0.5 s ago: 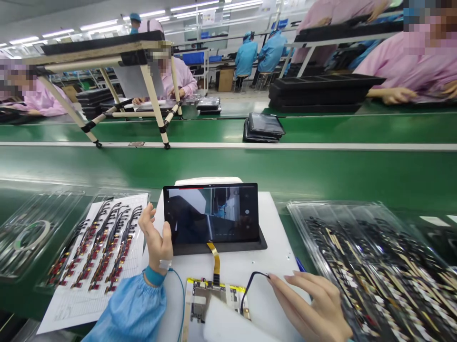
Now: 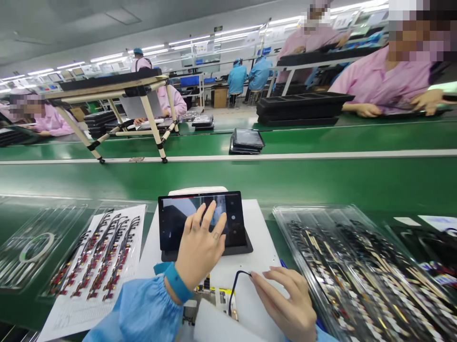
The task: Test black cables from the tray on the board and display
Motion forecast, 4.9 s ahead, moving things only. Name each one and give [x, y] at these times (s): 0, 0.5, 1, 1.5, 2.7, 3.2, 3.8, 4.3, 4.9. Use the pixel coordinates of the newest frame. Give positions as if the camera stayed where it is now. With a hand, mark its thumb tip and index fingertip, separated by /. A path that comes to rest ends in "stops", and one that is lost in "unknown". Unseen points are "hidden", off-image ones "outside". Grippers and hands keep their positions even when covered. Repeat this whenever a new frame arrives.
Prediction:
black flex cable: [234, 284] [237, 286] [233, 281] [226, 277] [236, 276] [226, 276] [222, 270] [224, 270] [213, 270]
left hand: [219, 231]/[226, 216] [234, 220]/[233, 201] [176, 225]/[169, 205] [162, 231]/[160, 213] [187, 225]/[176, 202] [166, 227]/[144, 209] [168, 227]/[151, 209] [164, 234]/[149, 215] [202, 293]/[216, 290]
right hand: [259, 274]/[254, 275] [260, 273]/[253, 273] [258, 273]/[252, 273] [257, 272]/[254, 273] [262, 270]/[254, 271] [260, 271]/[251, 274] [262, 273]/[250, 267] [255, 268]/[249, 266] [252, 264]/[246, 258]

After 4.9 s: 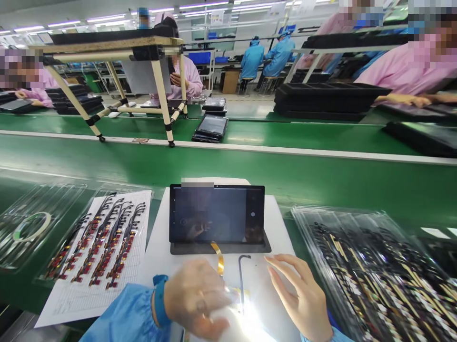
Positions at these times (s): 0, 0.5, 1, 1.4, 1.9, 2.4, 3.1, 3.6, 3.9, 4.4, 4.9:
white foam block: [241, 329] outside outside outside outside outside [259, 334] [262, 340] outside outside outside
left hand: [224, 300]/[243, 299] outside/[256, 338] outside/[252, 335] outside/[255, 332] outside/[252, 326] outside/[252, 324] outside/[253, 322] [246, 332]/[254, 322] [245, 335]/[255, 323] [245, 339]/[256, 331] [245, 334]/[255, 328]
right hand: [273, 267]/[267, 259] [247, 255]/[240, 244] [234, 251]/[224, 245] [234, 252]/[226, 245] [231, 254]/[223, 245] [230, 253]/[223, 246] [245, 261]/[235, 242] [250, 258]/[245, 238] [251, 259]/[244, 249] [255, 254]/[249, 255] [255, 258]/[252, 258]

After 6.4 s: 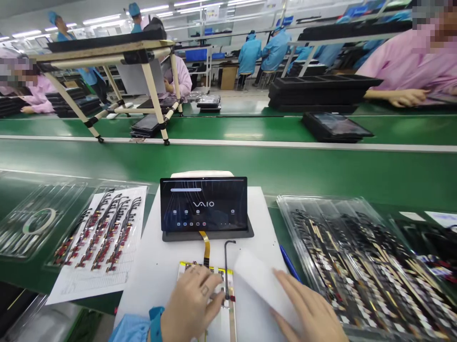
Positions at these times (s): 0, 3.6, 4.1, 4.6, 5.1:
black flex cable: hidden [353, 270] [231, 263] stops
white foam block: [268, 288] [280, 280] stops
right hand: [275, 308]/[274, 275] [381, 307]/[373, 286] [237, 302]/[229, 297] stops

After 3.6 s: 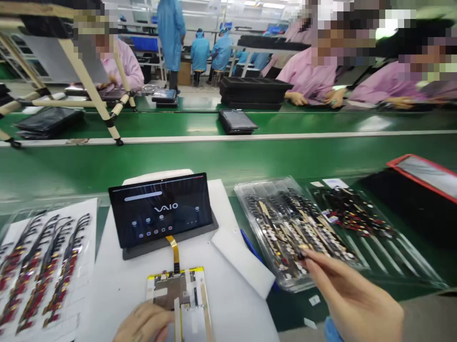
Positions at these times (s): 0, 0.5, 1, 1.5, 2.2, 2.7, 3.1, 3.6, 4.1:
black flex cable: [288, 238] [200, 262] [198, 261] [197, 262] [191, 263] stops
white foam block: [243, 262] [243, 262] [243, 262] [243, 262] [243, 262] [235, 261] [212, 307] [213, 312] [210, 308]
right hand: [306, 261]/[301, 246] [209, 298]/[201, 296] [208, 295]/[199, 294] [207, 296]/[199, 295] [219, 292]/[208, 271] [233, 273]/[237, 246] [221, 316]/[209, 286] [221, 269]/[212, 239] [198, 211]/[202, 190]

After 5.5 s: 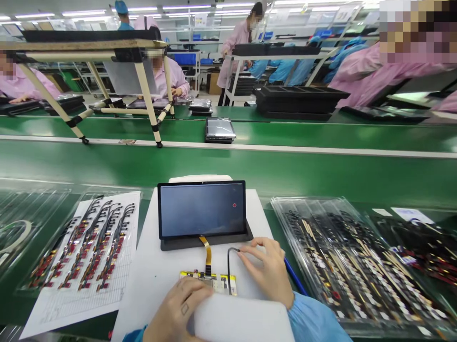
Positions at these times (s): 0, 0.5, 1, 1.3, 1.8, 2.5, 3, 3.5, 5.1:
white foam block: [242, 320] [243, 320] [244, 320] [244, 319] [240, 310] [238, 311] [241, 315] [238, 317] [219, 303]
left hand: outside/[213, 290] [219, 337]/[215, 291] [218, 337]/[216, 292] [218, 333]/[215, 289] [216, 341]/[217, 289] [213, 336]/[218, 290] outside/[218, 292] [209, 327]/[214, 287] [154, 210]/[154, 205]
right hand: [242, 248]/[240, 249] [257, 261]/[249, 259] [259, 263]/[252, 258] [258, 260]/[253, 264] [254, 259]/[254, 264] stops

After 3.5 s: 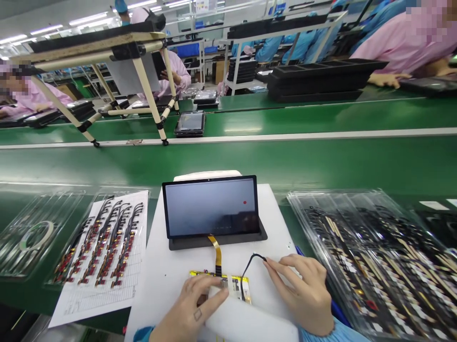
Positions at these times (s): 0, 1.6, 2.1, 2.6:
white foam block: [251, 324] [230, 307] stops
left hand: [221, 330]/[225, 290] [160, 210]/[161, 205] [162, 212]/[167, 206] [162, 212]/[167, 207]

